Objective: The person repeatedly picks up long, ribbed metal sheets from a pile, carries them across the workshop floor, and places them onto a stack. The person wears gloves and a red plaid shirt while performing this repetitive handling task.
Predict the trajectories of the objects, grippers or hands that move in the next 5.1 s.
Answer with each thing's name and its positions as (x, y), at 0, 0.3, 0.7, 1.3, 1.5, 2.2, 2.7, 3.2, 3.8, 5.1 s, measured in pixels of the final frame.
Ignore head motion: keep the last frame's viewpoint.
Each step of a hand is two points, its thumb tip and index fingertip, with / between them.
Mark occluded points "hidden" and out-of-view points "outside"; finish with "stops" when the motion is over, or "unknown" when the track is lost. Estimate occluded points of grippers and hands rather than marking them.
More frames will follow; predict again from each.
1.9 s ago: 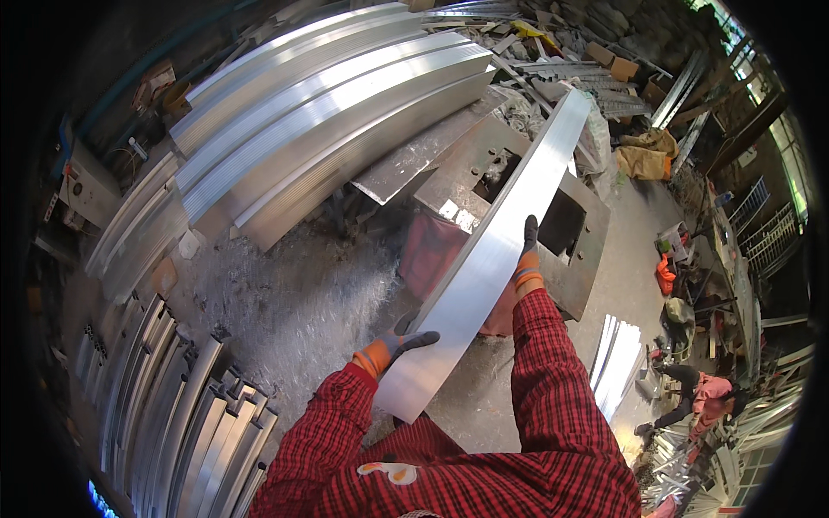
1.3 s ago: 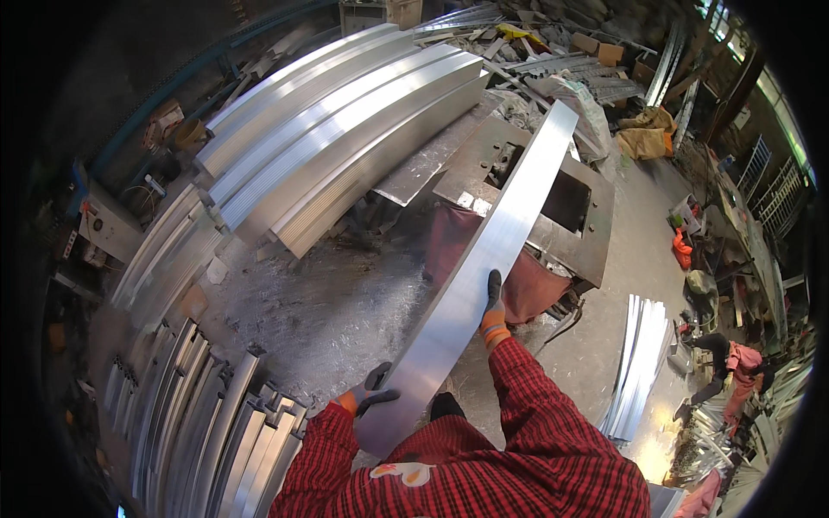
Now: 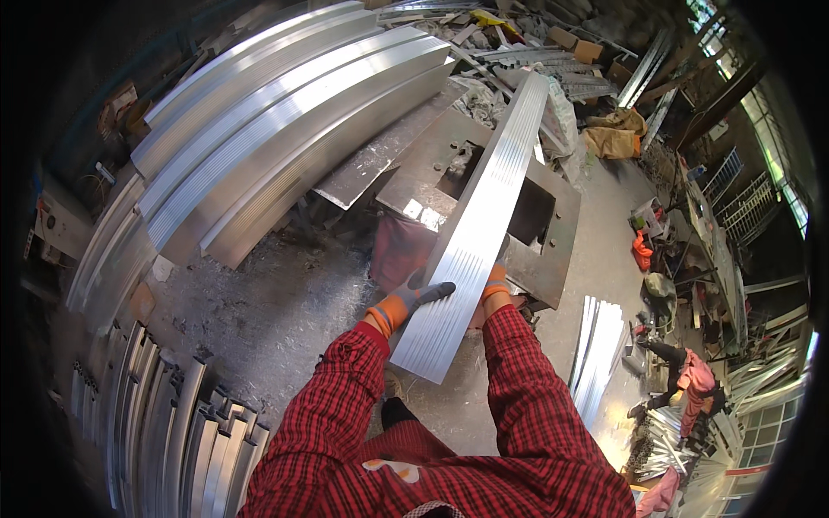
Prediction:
long ribbed aluminium profile: (482, 223) (466, 251) (416, 336) (412, 349) (434, 302) (445, 274) (381, 351) (397, 321) (454, 251) (428, 285)
left hand: (446, 289)/(437, 285) (407, 354)/(393, 324) (339, 463)/(328, 417) (327, 480)/(317, 436) (361, 428)/(348, 386) (386, 381)/(372, 347) (277, 444)/(293, 439) (294, 451)/(290, 440) (387, 336)/(387, 327) (346, 413)/(339, 382)
right hand: (500, 245)/(476, 240) (499, 254)/(472, 250) (431, 349)/(412, 341) (411, 381)/(390, 375) (454, 313)/(430, 306) (477, 259)/(456, 256) (375, 395)/(381, 378) (394, 376)/(371, 374) (462, 257)/(451, 252) (425, 320)/(413, 310)

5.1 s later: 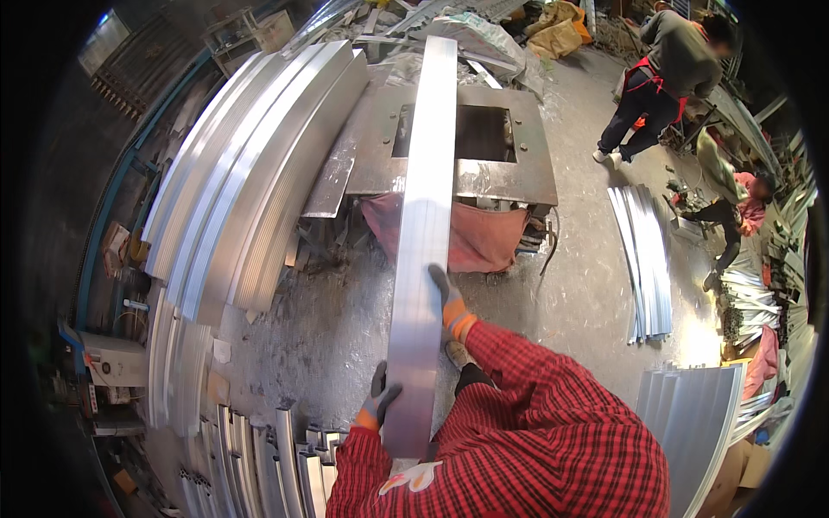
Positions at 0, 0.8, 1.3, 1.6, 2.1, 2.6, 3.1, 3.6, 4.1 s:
long ribbed aluminium profile: (422, 240) (422, 209) (413, 323) (420, 319) (414, 314) (426, 261) (412, 352) (338, 493) (431, 343)
left hand: (398, 388)/(388, 364) (394, 331)/(390, 314) (382, 487)/(375, 457) (380, 502)/(362, 476) (390, 510)/(369, 489) (387, 492)/(368, 463) (380, 460)/(347, 444) outside (366, 505)/(361, 469)
right hand: (434, 272)/(424, 269) (434, 217)/(433, 218) (413, 391)/(418, 373) (449, 324)/(411, 335) (429, 318)/(394, 317) (488, 279)/(430, 271) (458, 442)/(429, 336) (376, 511)/(298, 481) (442, 412)/(384, 424)

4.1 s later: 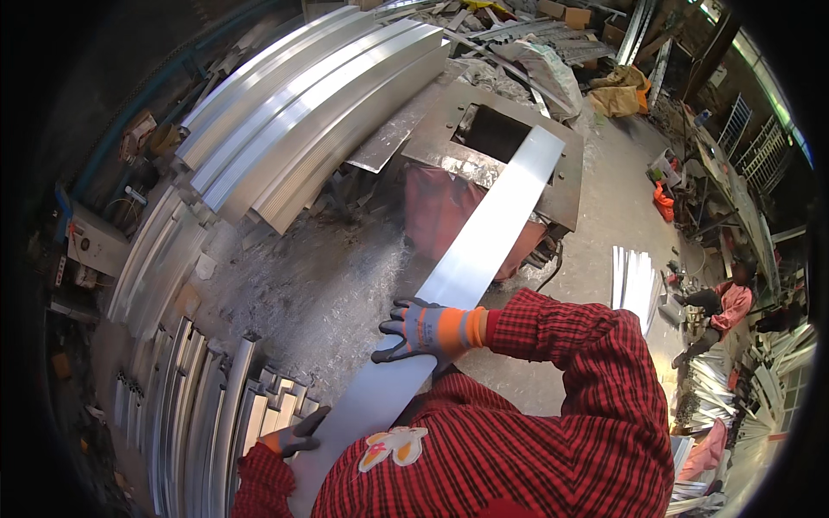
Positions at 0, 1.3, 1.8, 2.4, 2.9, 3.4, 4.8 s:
long ribbed aluminium profile: (440, 300) (451, 262) (437, 279) (484, 163) (463, 204) (420, 294) (455, 208)
left hand: (322, 445)/(325, 409) (410, 337)/(400, 311) (380, 401)/(367, 370) (465, 193)/(463, 203) (425, 273)/(415, 256) (356, 426)/(351, 391) (396, 311)/(390, 290)
right hand: (432, 365)/(378, 358) (471, 256)/(453, 253) (438, 319)/(419, 323) (508, 145)/(485, 150) (478, 211)/(461, 212) (411, 353)/(403, 347) (435, 253)/(451, 240)

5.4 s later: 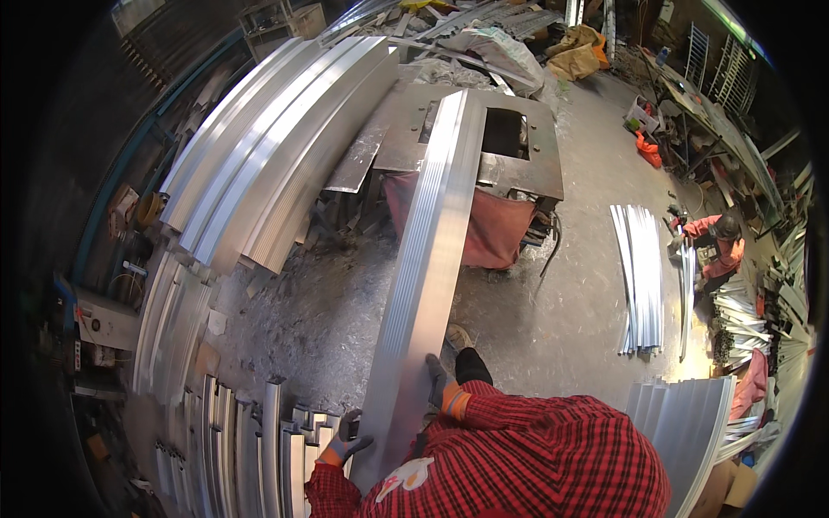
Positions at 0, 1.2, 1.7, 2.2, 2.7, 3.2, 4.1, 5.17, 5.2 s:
long ribbed aluminium profile: (422, 278) (440, 202) (426, 297) (440, 242) (465, 162) (452, 210) (435, 265) (451, 220) (450, 227)
left hand: (371, 440)/(357, 410) (422, 301)/(408, 289) (397, 455)/(379, 418) (389, 376)/(375, 345) (452, 206)/(451, 215) (433, 301)/(424, 296) (405, 431)/(375, 386) (433, 321)/(414, 303) (430, 336)/(411, 314)
right hand: (429, 350)/(415, 353) (426, 164)/(437, 138) (406, 300)/(417, 265) (437, 273)/(438, 258) (489, 150)/(490, 152) (437, 162)/(450, 138) (461, 297)/(444, 301) (438, 157)/(452, 135) (436, 165)/(450, 142)

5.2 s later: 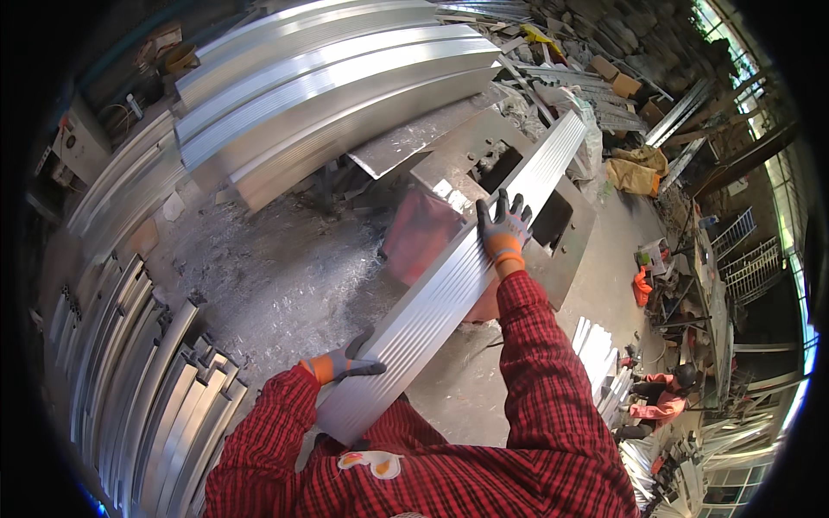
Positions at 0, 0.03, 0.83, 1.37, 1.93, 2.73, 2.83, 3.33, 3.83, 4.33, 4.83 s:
long ribbed aluminium profile: (456, 276) (450, 283) (357, 377) (400, 344) (558, 457) outside outside outside outside outside outside
left hand: (386, 368)/(372, 328) (376, 380)/(364, 338) (265, 484)/(261, 430) (252, 475)/(241, 427) (306, 402)/(301, 375) (513, 422)/(509, 413) (543, 429)/(537, 423) (620, 500)/(612, 496) (635, 506)/(629, 504) (626, 501)/(623, 502) (606, 504)/(603, 494)
right hand: (479, 204)/(505, 190) (473, 211)/(499, 196) (404, 343)/(435, 327) (421, 349)/(404, 330) (559, 481)/(564, 455) outside outside outside outside outside outside

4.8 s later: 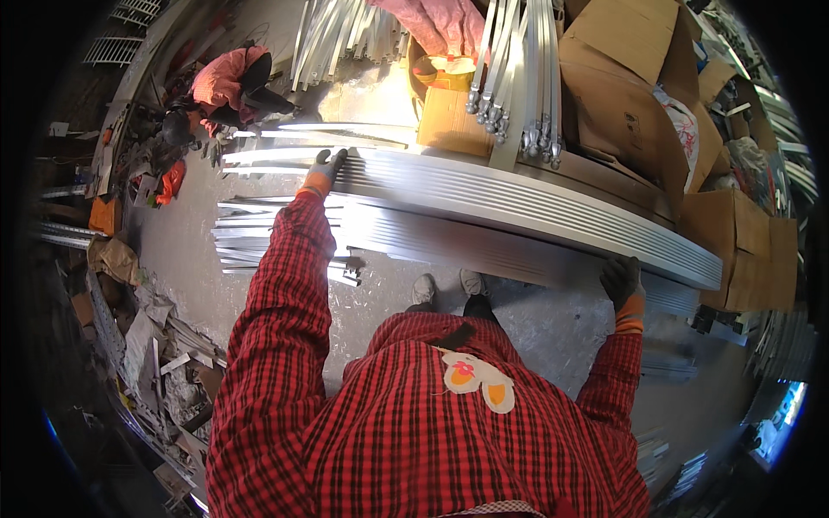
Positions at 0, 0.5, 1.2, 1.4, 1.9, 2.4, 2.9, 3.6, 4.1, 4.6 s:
long ribbed aluminium profile: outside outside outside outside outside outside outside outside outside (273, 517)
left hand: (339, 156)/(334, 160) (331, 161)/(328, 168) (335, 335)/(344, 340) (349, 358)/(361, 360) (368, 427)/(375, 420) (426, 482)/(438, 473) (380, 505)/(387, 496) outside outside outside
right hand: (632, 256)/(612, 252) (640, 253)/(626, 248) (555, 202)/(561, 176) (556, 209)/(562, 182) (553, 194)/(559, 171) (437, 290)/(442, 271) (336, 385)/(341, 381) (335, 443)/(339, 441) (309, 507)/(311, 501) outside/(260, 517)

